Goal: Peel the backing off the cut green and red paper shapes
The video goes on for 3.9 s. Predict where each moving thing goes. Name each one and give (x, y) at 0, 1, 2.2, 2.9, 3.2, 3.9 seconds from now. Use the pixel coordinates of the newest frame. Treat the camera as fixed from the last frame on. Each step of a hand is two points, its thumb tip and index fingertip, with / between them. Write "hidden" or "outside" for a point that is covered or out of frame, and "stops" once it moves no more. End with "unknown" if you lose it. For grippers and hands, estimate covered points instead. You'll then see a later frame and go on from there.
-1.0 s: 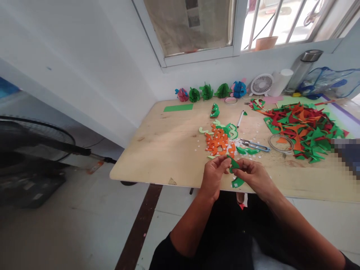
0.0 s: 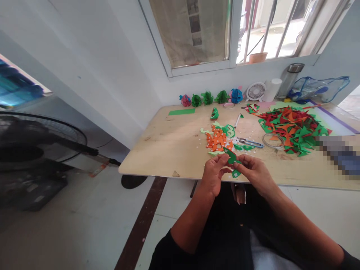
green and red curved paper shape: (233, 161) (235, 150) (235, 145) (233, 145) stops
left hand: (230, 156)/(231, 158) (235, 162)/(233, 160) (236, 154)/(234, 151) (237, 154)/(237, 149) (238, 158)/(237, 150) (237, 158)/(238, 151)
right hand: (231, 164)/(232, 165) (236, 153)/(237, 157) (239, 154)/(236, 153) (239, 157)/(236, 153) (239, 157)/(236, 153) (241, 155)/(236, 154)

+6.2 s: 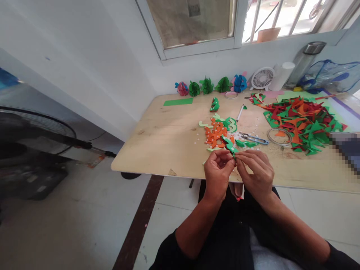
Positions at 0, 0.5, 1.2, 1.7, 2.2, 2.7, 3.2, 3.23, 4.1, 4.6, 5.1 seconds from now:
green and red curved paper shape: (231, 149) (231, 150) (230, 151) (235, 149) (234, 145) (233, 145) (235, 148) (236, 148) (237, 176) (237, 184) (233, 170)
left hand: (237, 161)/(229, 154) (239, 162)/(230, 156) (239, 163)/(229, 158) (240, 162)/(229, 157) (239, 161)/(228, 155) (238, 160)/(229, 152) (238, 163)/(228, 157) (238, 165)/(229, 159) (240, 177)/(238, 175) (238, 181)/(235, 181) (233, 167)/(229, 168)
right hand: (238, 160)/(234, 161) (240, 159)/(236, 160) (243, 157)/(241, 162) (249, 153)/(245, 156) (242, 160)/(238, 160) (240, 164)/(235, 159) (251, 160)/(248, 149) (250, 160)/(246, 150) (243, 183)/(240, 171) (240, 194)/(239, 192) (237, 183)/(236, 184)

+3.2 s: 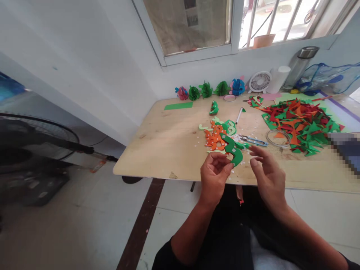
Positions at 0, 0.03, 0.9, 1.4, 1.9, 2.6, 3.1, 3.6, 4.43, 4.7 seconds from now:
green and red curved paper shape: (233, 150) (234, 150) (236, 178) (236, 185) (232, 172) (238, 160) (242, 161) (243, 160) (259, 150) (255, 148)
green curved paper shape: (244, 146) (244, 146) (244, 146) (244, 146) (244, 146) (244, 146) (244, 146) (244, 146) (241, 136) (240, 137)
left hand: (236, 165)/(227, 159) (236, 166)/(227, 160) (239, 178)/(237, 176) (236, 182)/(234, 183) (232, 168)/(228, 170) (237, 154)/(233, 158) (244, 155)/(240, 157) (240, 152)/(239, 153) (230, 141)/(233, 140) (232, 143)/(235, 144)
right hand: (249, 161)/(246, 150) (248, 161)/(244, 152) (241, 184)/(239, 172) (239, 195)/(238, 193) (236, 184)/(235, 185) (240, 171)/(236, 174) (244, 164)/(239, 168) (244, 159)/(241, 167) (260, 150)/(257, 153) (256, 146)/(252, 147)

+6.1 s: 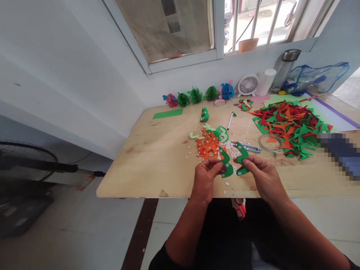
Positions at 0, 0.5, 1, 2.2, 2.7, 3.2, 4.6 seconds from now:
green and red curved paper shape: (242, 158) (239, 162) (239, 163) (232, 163) (232, 163) (233, 162) (239, 173)
green curved paper shape: (226, 164) (237, 171) (237, 168) (232, 164) (232, 164) (233, 163) (238, 174)
left hand: (227, 165)/(223, 164) (241, 168)/(234, 170) (240, 165)/(234, 168) (231, 162)/(227, 162) (231, 163)/(227, 161) (233, 162)/(229, 160) (235, 164)/(229, 155)
right hand: (241, 161)/(238, 162) (239, 168)/(232, 167) (239, 168)/(233, 167) (233, 166)/(226, 165) (233, 165)/(227, 167) (234, 165)/(228, 167) (238, 169)/(236, 172)

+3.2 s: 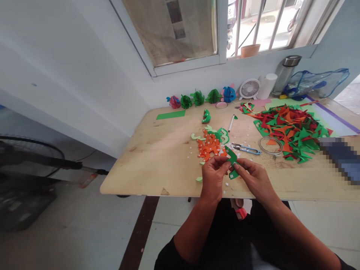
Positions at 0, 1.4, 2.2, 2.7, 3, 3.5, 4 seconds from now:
green and red curved paper shape: (233, 163) (238, 173) (239, 179) (243, 181) (249, 184) (268, 179) (274, 175)
green curved paper shape: (232, 164) (237, 174) (239, 180) (243, 182) (249, 185) (268, 181) (275, 177)
left hand: (233, 162)/(229, 161) (234, 164)/(229, 156) (237, 166)/(231, 159) (243, 168)/(236, 162) (248, 168)/(241, 163) (265, 163)/(258, 160) (269, 165)/(272, 159)
right hand: (233, 165)/(228, 168) (237, 170)/(236, 172) (237, 173)/(236, 177) (243, 170)/(241, 174) (248, 171)/(245, 177) (266, 165)/(260, 172) (271, 165)/(267, 170)

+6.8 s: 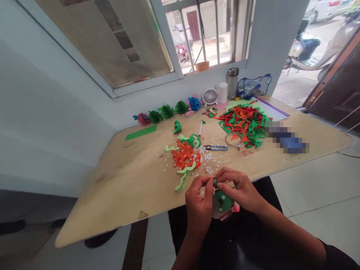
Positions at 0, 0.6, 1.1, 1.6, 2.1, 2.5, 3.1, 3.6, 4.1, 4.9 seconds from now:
green and red curved paper shape: (222, 198) (217, 198) (210, 186) (212, 178) (210, 172) (209, 170) (205, 166) stops
green curved paper shape: (223, 200) (217, 200) (210, 188) (212, 179) (210, 173) (210, 172) (205, 167) (204, 167) stops
left hand: (213, 180)/(217, 180) (210, 182)/(210, 180) (203, 176)/(206, 177) (199, 171)/(201, 170) (200, 171)/(201, 169) (208, 171)/(210, 171) (202, 167)/(204, 168) (200, 166)/(201, 166) (203, 170)/(206, 167) (202, 170)/(204, 170)
right hand: (217, 184)/(217, 191) (214, 186)/(214, 193) (208, 178)/(208, 182) (210, 170)/(211, 174) (209, 163)/(208, 167) (208, 162)/(207, 166) (207, 169)/(207, 172) (204, 170)/(204, 171) (205, 170)/(204, 171) (205, 171)/(206, 175)

